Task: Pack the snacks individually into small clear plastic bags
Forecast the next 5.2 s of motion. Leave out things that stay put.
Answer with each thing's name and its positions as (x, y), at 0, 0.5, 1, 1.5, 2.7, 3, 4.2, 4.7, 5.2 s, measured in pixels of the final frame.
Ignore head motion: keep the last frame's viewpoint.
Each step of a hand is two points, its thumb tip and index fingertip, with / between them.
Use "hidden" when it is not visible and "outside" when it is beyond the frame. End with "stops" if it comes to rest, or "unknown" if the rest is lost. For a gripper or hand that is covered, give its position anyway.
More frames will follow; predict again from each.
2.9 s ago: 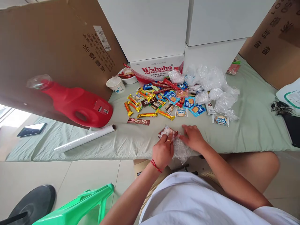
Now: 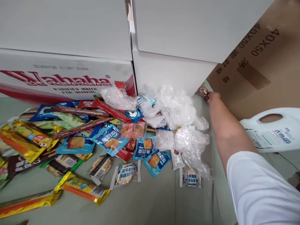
right hand: (210, 89)/(207, 91) (231, 93)/(230, 92) (156, 113)/(152, 105) outside/(135, 211) (169, 123)/(178, 109) outside outside outside outside

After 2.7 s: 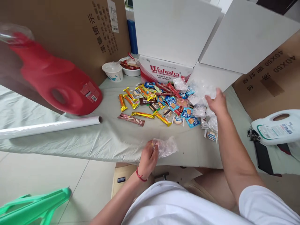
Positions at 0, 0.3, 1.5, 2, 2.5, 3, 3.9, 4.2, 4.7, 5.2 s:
clear plastic film sheet: (165, 147) (174, 141) (184, 152) (176, 155) (169, 154) (170, 150) (176, 152) (175, 152) (169, 149) (165, 149)
white and blue biscuit packet: (178, 120) (178, 120) (178, 120) (178, 120) (178, 120) (178, 120) (178, 120) (178, 120) (178, 120) (173, 111)
left hand: (157, 143)/(158, 151) (165, 144)/(166, 139) (166, 150)/(161, 152) (154, 138)/(148, 140) (150, 139)/(145, 144) (148, 131)/(143, 134) (156, 158)/(157, 143) (158, 149)/(160, 140) (152, 137)/(153, 126) (153, 137)/(153, 127)
right hand: (209, 94)/(214, 89) (178, 143)/(180, 133) (209, 140)/(205, 141) (206, 135)/(199, 133) (178, 152)/(179, 146) (195, 147)/(194, 150) (196, 156)/(196, 156) (189, 142)/(185, 136) (185, 126)/(181, 121) (175, 116)/(169, 108)

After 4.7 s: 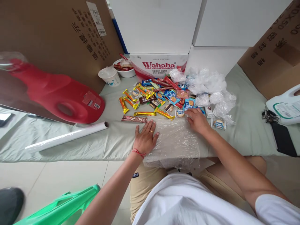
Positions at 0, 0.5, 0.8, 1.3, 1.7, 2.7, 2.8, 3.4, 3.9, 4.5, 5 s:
white and blue biscuit packet: (180, 113) (173, 104) (170, 107) (172, 118) (174, 126) (163, 128) (164, 130) (165, 131) (164, 131) (164, 131) hidden
white and blue biscuit packet: hidden hidden hidden hidden hidden hidden hidden hidden hidden (133, 88) (165, 130)
left hand: (157, 133)/(156, 122) (157, 133)/(156, 123) (158, 133)/(156, 122) (157, 130)/(156, 121) stops
right hand: (188, 117)/(183, 113) (177, 108)/(169, 102) (173, 112)/(167, 106) unknown

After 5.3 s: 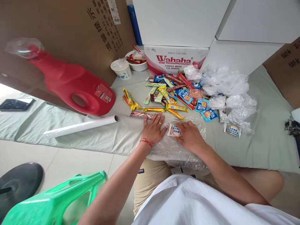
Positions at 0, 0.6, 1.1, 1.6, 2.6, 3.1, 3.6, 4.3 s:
left hand: (167, 126)/(166, 115) (164, 125)/(165, 115) (164, 126)/(162, 113) (160, 125)/(156, 114) (155, 123)/(156, 123) (152, 153)/(159, 142) (164, 145)/(184, 127) (166, 143)/(165, 145)
right hand: (176, 136)/(175, 126) (179, 119)/(181, 109) (179, 117)/(177, 114) (179, 118)/(179, 113) (179, 138)/(173, 133) (181, 139)/(172, 136) stops

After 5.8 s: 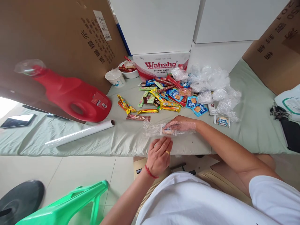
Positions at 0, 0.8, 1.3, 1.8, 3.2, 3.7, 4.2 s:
clear plastic film sheet: (169, 129) (171, 127) (171, 130) (172, 131) (151, 134) (152, 138) (163, 130)
white and blue biscuit packet: (168, 130) (168, 129) (169, 129) (171, 129) (155, 133) (155, 135) (163, 131)
left hand: (165, 150)/(172, 142) (171, 135)/(172, 128) (171, 136)/(175, 127) (171, 135)/(176, 127) (146, 129)/(139, 126) (150, 131)/(149, 132) (170, 143)/(173, 133)
right hand: (170, 128)/(163, 130) (179, 115)/(176, 116) (183, 128)/(183, 128) (186, 133)/(189, 135) (159, 132)/(156, 127) (160, 136)/(155, 136) (187, 124)/(179, 119)

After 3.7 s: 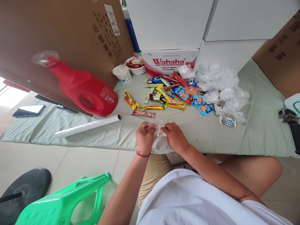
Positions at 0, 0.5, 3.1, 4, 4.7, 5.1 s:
clear plastic film sheet: (158, 133) (169, 127) hidden (249, 69) stops
white and blue biscuit packet: (161, 131) (169, 128) hidden (248, 69) stops
crumpled clear plastic film: hidden hidden (227, 76) (189, 119) (197, 123) (196, 127)
left hand: (155, 127)/(155, 128) (175, 140)/(178, 130) unknown
right hand: (165, 133)/(160, 132) (192, 122)/(185, 117) (237, 66)/(235, 67) (193, 121)/(192, 121) (201, 126)/(201, 129) (197, 130)/(195, 131)

